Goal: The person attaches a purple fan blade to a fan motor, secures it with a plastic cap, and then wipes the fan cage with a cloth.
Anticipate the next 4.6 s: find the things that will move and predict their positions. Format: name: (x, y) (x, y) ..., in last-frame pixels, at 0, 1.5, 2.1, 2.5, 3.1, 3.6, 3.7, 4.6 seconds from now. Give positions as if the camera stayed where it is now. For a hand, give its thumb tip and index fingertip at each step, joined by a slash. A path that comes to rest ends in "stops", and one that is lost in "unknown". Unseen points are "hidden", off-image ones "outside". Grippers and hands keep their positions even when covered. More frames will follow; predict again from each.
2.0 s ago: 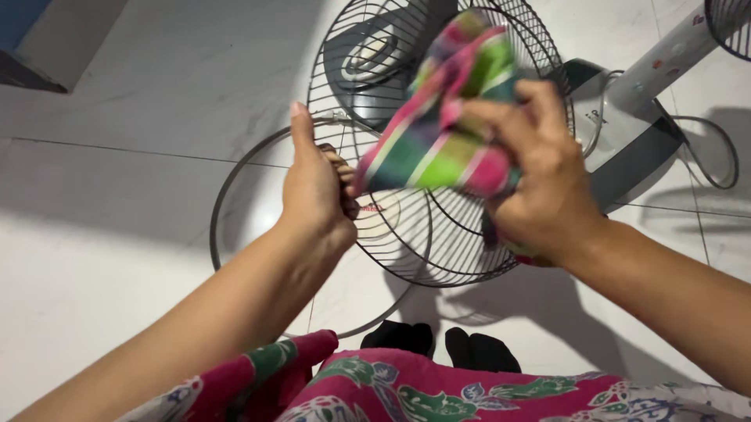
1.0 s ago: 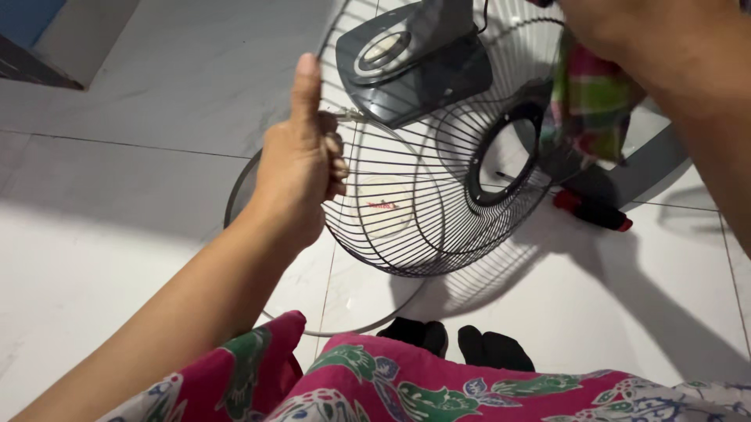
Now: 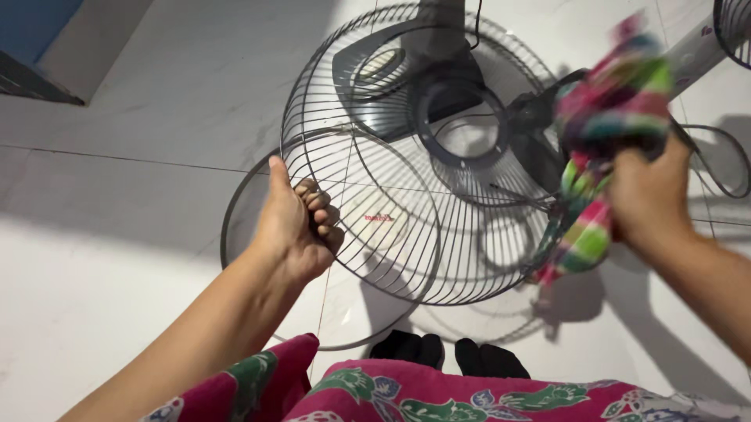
black wire fan grille: (428, 150) (467, 145) (554, 206) (501, 184) (480, 176) (425, 175) (413, 172) (408, 152)
pink and green plaid cloth: (604, 147) (607, 178) (664, 144) (672, 199) (675, 300) (489, 296) stops
gray fan rim ring: (331, 238) (331, 238) (331, 238) (331, 238) (331, 238) (338, 226) (339, 226) (647, 203)
left hand: (269, 157)/(300, 196) (272, 106)/(288, 173) (376, 186)/(421, 202) (374, 191)/(360, 122) (363, 204)/(344, 139) (277, 206)/(278, 154) (267, 207)/(270, 156) (257, 202)/(259, 147)
right hand: (613, 143)/(603, 124) (635, 139)/(599, 135) outside/(704, 105) (697, 150)/(687, 154) (685, 166)/(660, 179) (459, 236)/(448, 240) (442, 236)/(434, 238) (683, 326)/(683, 333)

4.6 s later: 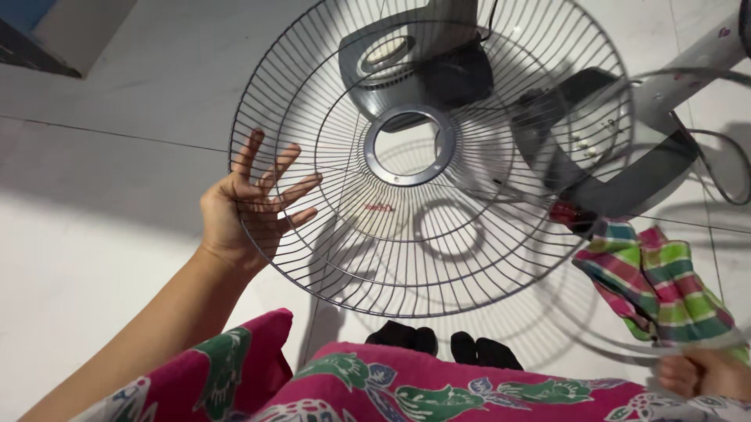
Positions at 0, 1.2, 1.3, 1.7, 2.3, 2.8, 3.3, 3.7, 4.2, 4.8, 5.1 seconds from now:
black wire fan grille: (420, 147) (333, 186) (312, 177) (273, 165) (262, 157) (251, 163) stops
pink and green plaid cloth: (657, 287) (657, 287) (657, 287) (657, 287) (657, 287) (657, 287) (657, 287) (657, 287) (657, 287) (492, 300) (497, 312)
gray fan rim ring: (657, 217) (674, 225) stops
round white Cosmos cap: (379, 210) (379, 210) (379, 210) (379, 210) (386, 218) (385, 220) (385, 219) (383, 221) (387, 226) (382, 223) (398, 217)
left hand: (258, 188)/(263, 131) (219, 238)/(224, 194) (204, 239)/(209, 200) (189, 244)/(177, 214) (200, 236)/(206, 228) (368, 261)/(373, 257) (369, 254)/(381, 250) (371, 256)/(381, 251) (375, 259)/(386, 250) (360, 232)/(369, 210) (363, 222)/(370, 209)
right hand: (679, 342)/(678, 350) (505, 300)/(521, 297) (478, 270)/(486, 255) (403, 228)/(393, 211) (404, 228)/(396, 222) (407, 228)/(403, 225) (402, 201)/(400, 195) (399, 227)/(397, 223) (401, 224)/(400, 219) (459, 224)/(461, 209) (493, 266)/(486, 234)

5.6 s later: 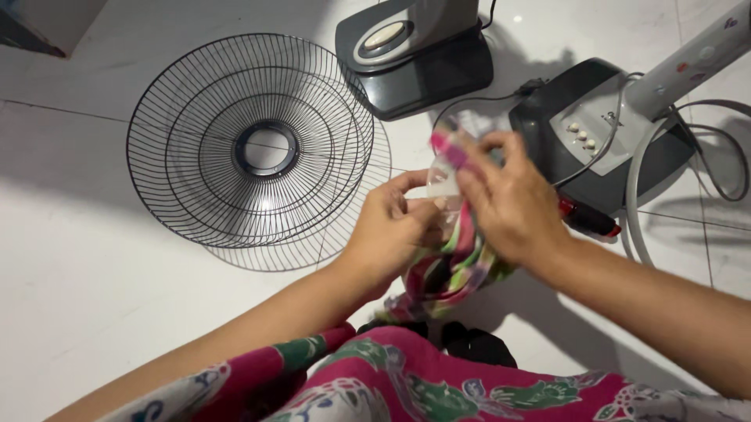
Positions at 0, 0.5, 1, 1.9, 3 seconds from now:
pink and green plaid cloth: (458, 246) (456, 225) (463, 247) (542, 286) (601, 309)
round white Cosmos cap: (437, 191) (442, 188) (448, 186) (429, 221) (434, 181)
left hand: (441, 203)/(444, 185) (444, 202)/(453, 182) (426, 166)/(452, 178) (393, 161)/(441, 178) (337, 222)/(354, 192)
right hand: (457, 172)/(451, 146) (456, 193)/(445, 155) (509, 158)/(475, 165) (515, 271)/(492, 254) (473, 182)/(457, 189)

